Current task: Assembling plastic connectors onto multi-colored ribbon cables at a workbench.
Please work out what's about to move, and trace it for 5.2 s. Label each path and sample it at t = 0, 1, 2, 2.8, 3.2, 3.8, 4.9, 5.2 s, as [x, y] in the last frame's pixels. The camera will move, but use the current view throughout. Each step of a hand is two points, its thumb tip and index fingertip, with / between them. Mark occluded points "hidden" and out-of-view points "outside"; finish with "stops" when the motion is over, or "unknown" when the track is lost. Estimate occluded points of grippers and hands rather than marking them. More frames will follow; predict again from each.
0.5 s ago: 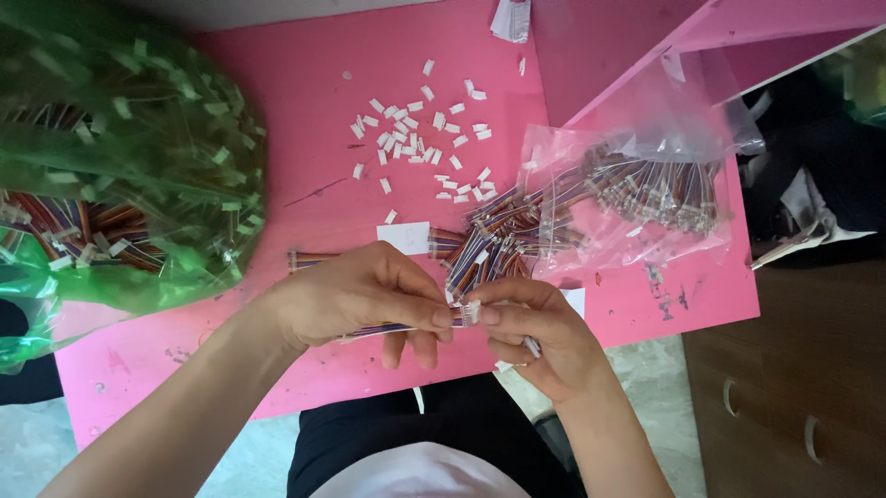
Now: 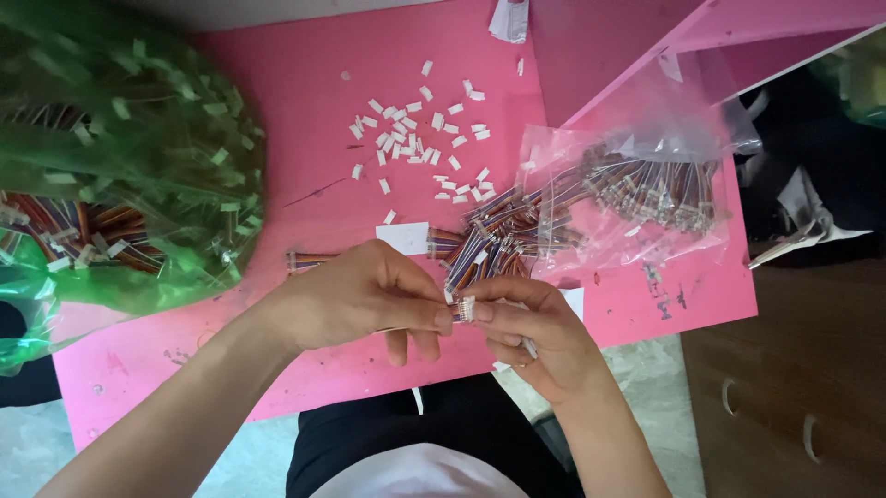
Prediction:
multi-colored ribbon cable: [401, 325] [412, 306] [419, 310] [437, 299] [444, 294] [441, 294] hidden hidden
small white plastic connector: [468, 308] [462, 302] [454, 305] [455, 295] [458, 288] [457, 293] [447, 294] [447, 292]
handful of white plastic connectors: [529, 346] [512, 301] [497, 316] [494, 307] [495, 303] [494, 305] [486, 299] [486, 299]
left hand: [444, 318]/[441, 333] [443, 308]/[447, 321] [431, 322]/[424, 331] [433, 308]/[431, 296] [445, 313]/[450, 290] [427, 309]/[433, 290] [430, 317]/[440, 294] [427, 320]/[439, 292]
right hand: [488, 316]/[473, 298] [477, 311]/[466, 293] [459, 316]/[456, 302] [467, 309]/[464, 293] [467, 300]/[460, 289] [467, 306]/[463, 290] [457, 304]/[452, 291] [456, 303]/[451, 292]

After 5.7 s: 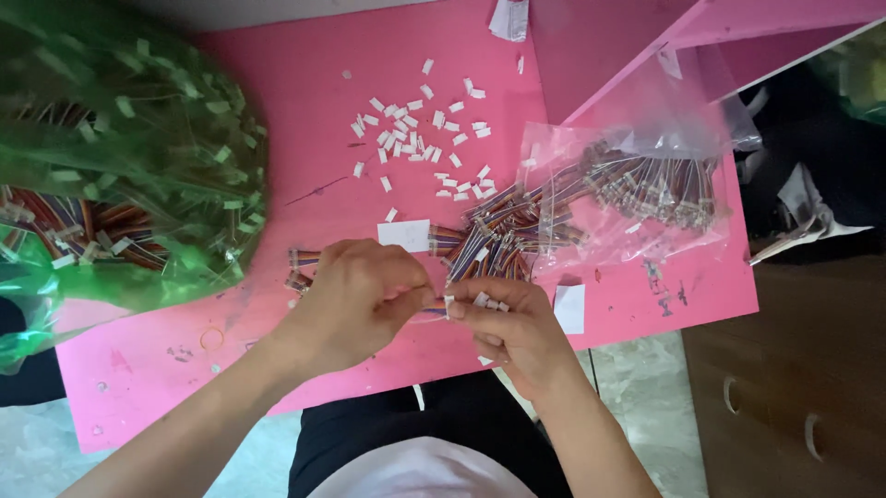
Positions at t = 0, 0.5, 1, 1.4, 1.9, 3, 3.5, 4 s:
small white plastic connector: [448, 303] [430, 308] hidden hidden hidden hidden hidden hidden
handful of white plastic connectors: [489, 302] [468, 309] [460, 306] [454, 300] hidden [505, 295] [494, 281] [471, 302]
multi-colored ribbon cable: hidden hidden hidden [449, 240] [445, 279] [444, 329] [457, 321] hidden
left hand: [423, 300]/[416, 294] [409, 305]/[406, 302] [478, 249]/[474, 226] [449, 252]/[446, 247] [448, 237]/[464, 245] [471, 302]/[483, 306] [480, 299]/[492, 301] [448, 299]/[461, 305]
right hand: [458, 313]/[452, 298] [440, 319]/[431, 302] [511, 280]/[493, 280] [467, 273]/[462, 286] [467, 310]/[458, 308] [522, 264]/[494, 243] [504, 239]/[486, 241] [464, 289]/[443, 274]

